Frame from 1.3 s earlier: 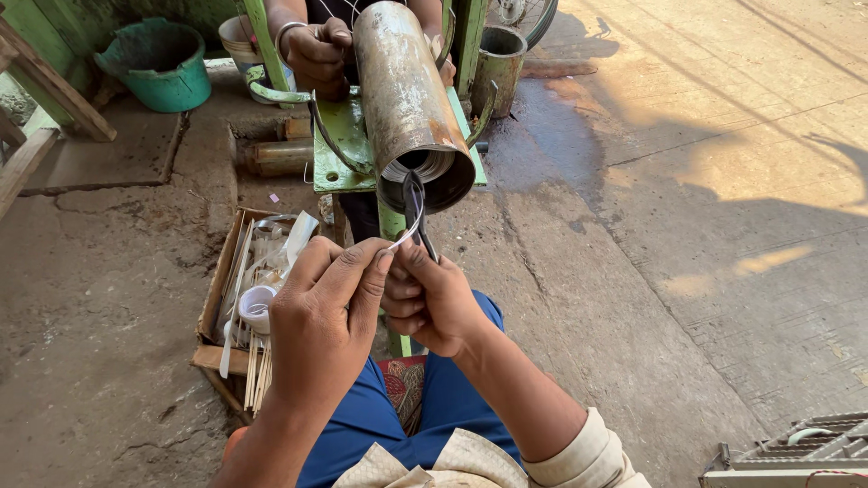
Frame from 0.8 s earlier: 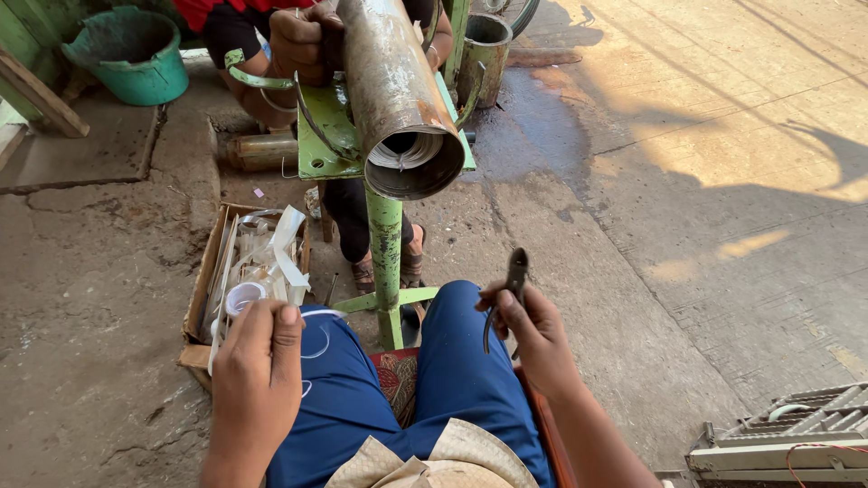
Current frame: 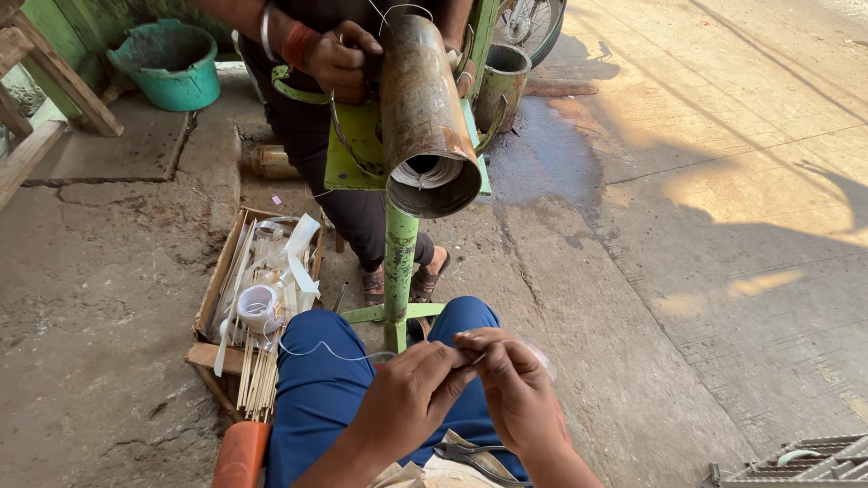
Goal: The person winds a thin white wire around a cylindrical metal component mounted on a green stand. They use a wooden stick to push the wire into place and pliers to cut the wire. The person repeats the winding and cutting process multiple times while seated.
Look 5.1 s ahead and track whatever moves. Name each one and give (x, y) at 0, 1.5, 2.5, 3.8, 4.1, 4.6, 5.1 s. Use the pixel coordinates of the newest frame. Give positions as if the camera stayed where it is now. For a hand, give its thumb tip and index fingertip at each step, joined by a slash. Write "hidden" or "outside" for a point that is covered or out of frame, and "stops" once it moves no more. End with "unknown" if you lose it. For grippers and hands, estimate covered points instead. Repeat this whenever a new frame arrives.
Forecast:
thin white tying strip: (380, 355) (497, 300) hidden (426, 250) (427, 244) (429, 235) (431, 225)
left hand: (471, 370)/(461, 362) (413, 188)/(424, 153) (390, 268)/(389, 255) (414, 274)/(415, 249) (417, 245)/(422, 205) (421, 220)/(409, 202) (427, 242)/(420, 234)
right hand: (497, 349)/(476, 341) (524, 281)/(531, 276) (458, 185)/(447, 167) (454, 177)/(453, 159) (472, 179)/(471, 161) (449, 181)/(442, 167) (456, 226)/(437, 210)

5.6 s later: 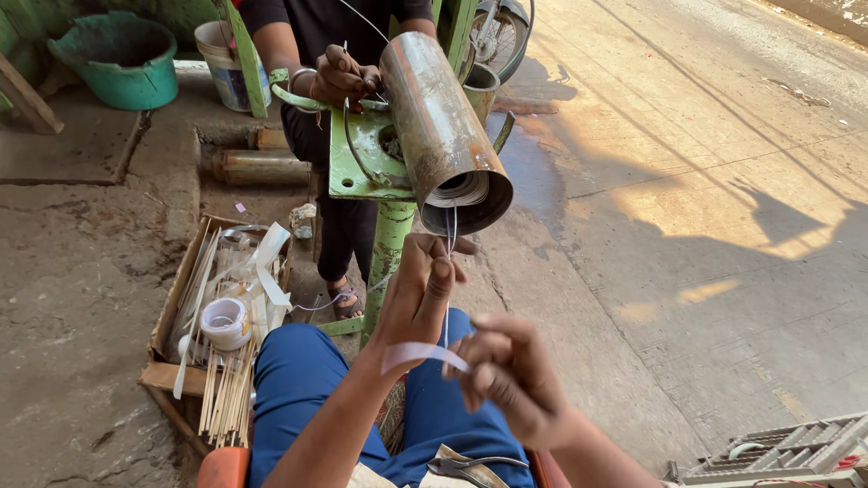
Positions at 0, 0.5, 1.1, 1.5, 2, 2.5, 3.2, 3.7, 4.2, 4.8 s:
thin white tying strip: (445, 332) (485, 286) (446, 272) (447, 272) (431, 220) (429, 220) (318, 292) (448, 243) (449, 251) (506, 263)
left hand: (452, 257)/(450, 250) (432, 248)/(436, 223) (435, 256)/(436, 223) (433, 257)/(436, 225) (433, 261)/(436, 228) (433, 261)/(435, 227) (454, 225)/(431, 217) (439, 256)/(435, 250) (449, 243)/(456, 249) (453, 210)/(429, 214)
right hand: (487, 369)/(476, 346) (550, 245)/(555, 238) (488, 194)/(503, 206) (489, 194)/(501, 205) (483, 176)/(485, 187) (479, 166)/(484, 184) (444, 182)/(451, 104) (490, 245)/(501, 223) (451, 258)/(431, 247) (569, 340)/(526, 350)

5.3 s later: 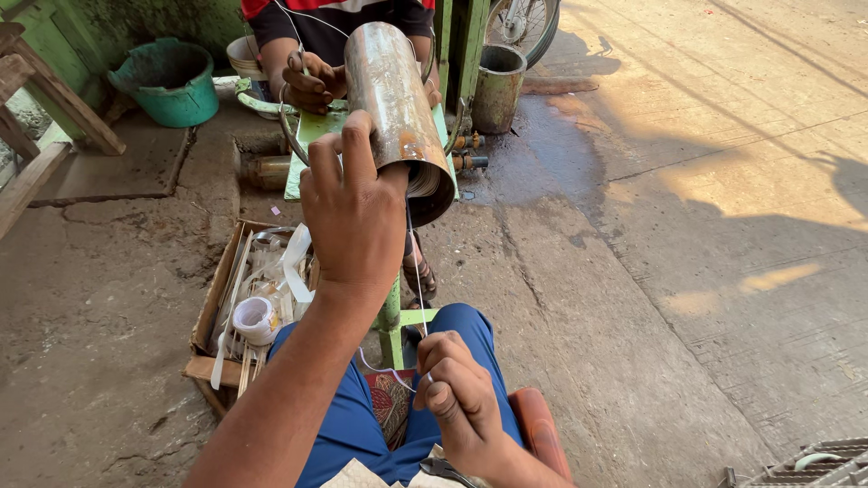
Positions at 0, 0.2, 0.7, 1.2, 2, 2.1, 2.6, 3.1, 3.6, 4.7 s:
dark metal cutting pliers: (445, 470) (445, 470) (445, 470) (445, 470) (445, 470) (445, 470) (445, 470) (445, 470) (445, 470) (448, 374)
thin white tying strip: (420, 305) (423, 309) (411, 274) (435, 193) (405, 211) (411, 207) (401, 227) (433, 246) (424, 294) (374, 238)
left hand: (394, 171)/(383, 179) (397, 173)/(385, 179) (429, 317)/(433, 302) (399, 251)/(390, 248) (298, 298)/(304, 310) (306, 306)/(303, 305) (384, 253)/(374, 239) (393, 178)/(378, 187) (395, 174)/(376, 187) (358, 269)/(363, 269)
right hand: (429, 391)/(430, 398) (401, 388)/(416, 386) (423, 455)/(441, 407) (474, 254)/(461, 218) (499, 154)/(513, 162) (501, 181)/(512, 188) (416, 270)/(413, 259) (485, 302)/(446, 313) (370, 395)/(399, 391) (456, 400)/(454, 395)

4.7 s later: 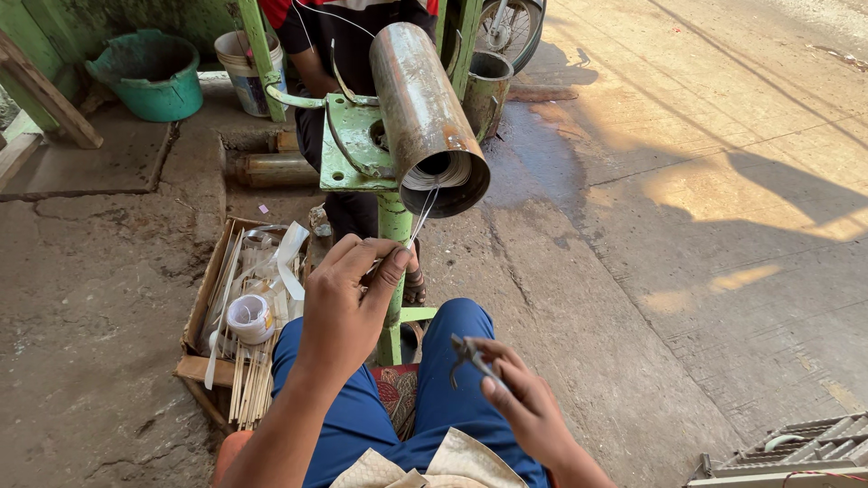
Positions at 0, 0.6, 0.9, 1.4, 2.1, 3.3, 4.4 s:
dark metal cutting pliers: (473, 358) (444, 239) (440, 224) (420, 284) (471, 451) stops
thin white tying strip: (419, 224) (417, 225) (421, 232) (353, 255) (393, 340) (437, 344) (430, 356)
rusty metal cylinder: (425, 117) (425, 117) (425, 117) (425, 117) (425, 117) (381, 106) (426, 95)
green swivel cradle of the stand: (362, 146) (362, 146) (362, 146) (362, 146) (362, 146) (404, 168) (493, 140)
long white winding wire: (335, 16) (335, 16) (335, 16) (335, 16) (335, 16) (522, 136) (567, 214)
left hand: (406, 253)/(407, 254) (401, 252)/(399, 246) (405, 262)/(400, 253) (367, 265)/(341, 240) (503, 368)/(489, 360) (326, 112)/(262, 51) (420, 136)/(432, 112)
right hand: (479, 383)/(475, 380) (465, 242)/(426, 250) (447, 239)/(427, 274) (406, 311)/(406, 342) (518, 360)/(499, 348) (445, 345)/(433, 351) (438, 362)/(433, 366)

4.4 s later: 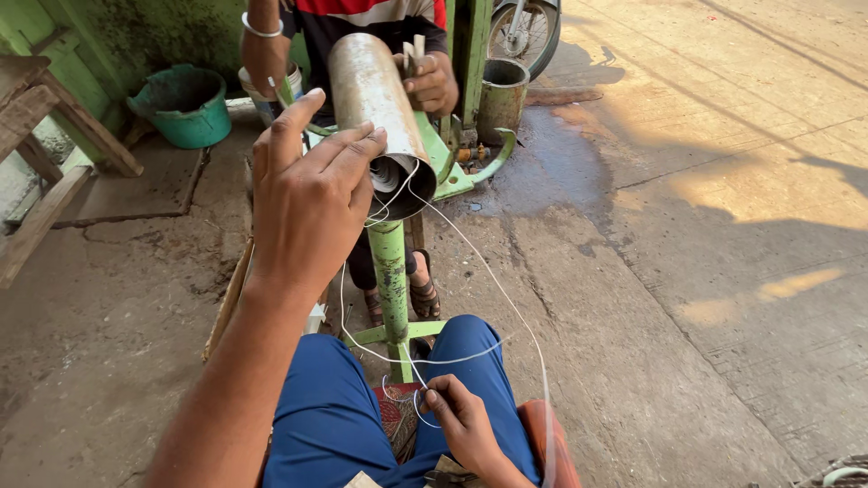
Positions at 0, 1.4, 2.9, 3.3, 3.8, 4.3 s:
thin white tying strip: (416, 380) (398, 231) (393, 254) (389, 251) (408, 295) (399, 326)
rusty metal cylinder: (378, 119) (357, 128) (369, 128) stops
green swivel cradle of the stand: (441, 163) (295, 150) (284, 153) stops
left hand: (371, 162)/(380, 137) (360, 180)/(347, 142) (350, 159)/(357, 142) (351, 160)/(358, 138) (347, 157)/(355, 135) (351, 206)/(355, 142)
right hand: (423, 386)/(420, 390) (400, 185)/(385, 129) (386, 237)/(372, 189) (390, 237)/(364, 196) (416, 230)/(380, 202) (369, 294)/(363, 249)

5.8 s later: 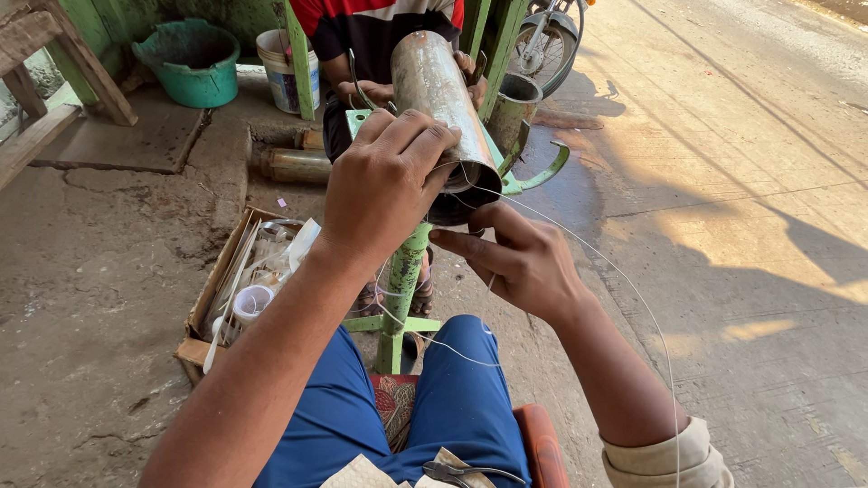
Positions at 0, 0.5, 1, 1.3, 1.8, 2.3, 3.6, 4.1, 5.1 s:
thin white tying strip: (488, 278) (488, 262) (476, 277) (465, 259) (442, 318) (488, 288) (472, 290) hidden hidden
left hand: (454, 163)/(450, 135) (443, 232)/(442, 209) (427, 234)/(443, 206) (419, 237)/(439, 203) (422, 242)/(439, 199) (427, 248)/(459, 198) (434, 242)/(450, 196) (438, 245)/(452, 199) (430, 201)/(416, 180)
right hand: (468, 247)/(441, 235) (489, 235)/(465, 209) (491, 229)/(468, 203) (479, 213)/(467, 195) (456, 251)/(455, 215) (503, 232)/(476, 206) (487, 249)/(486, 196) (470, 251)/(486, 182) (432, 254)/(480, 188)

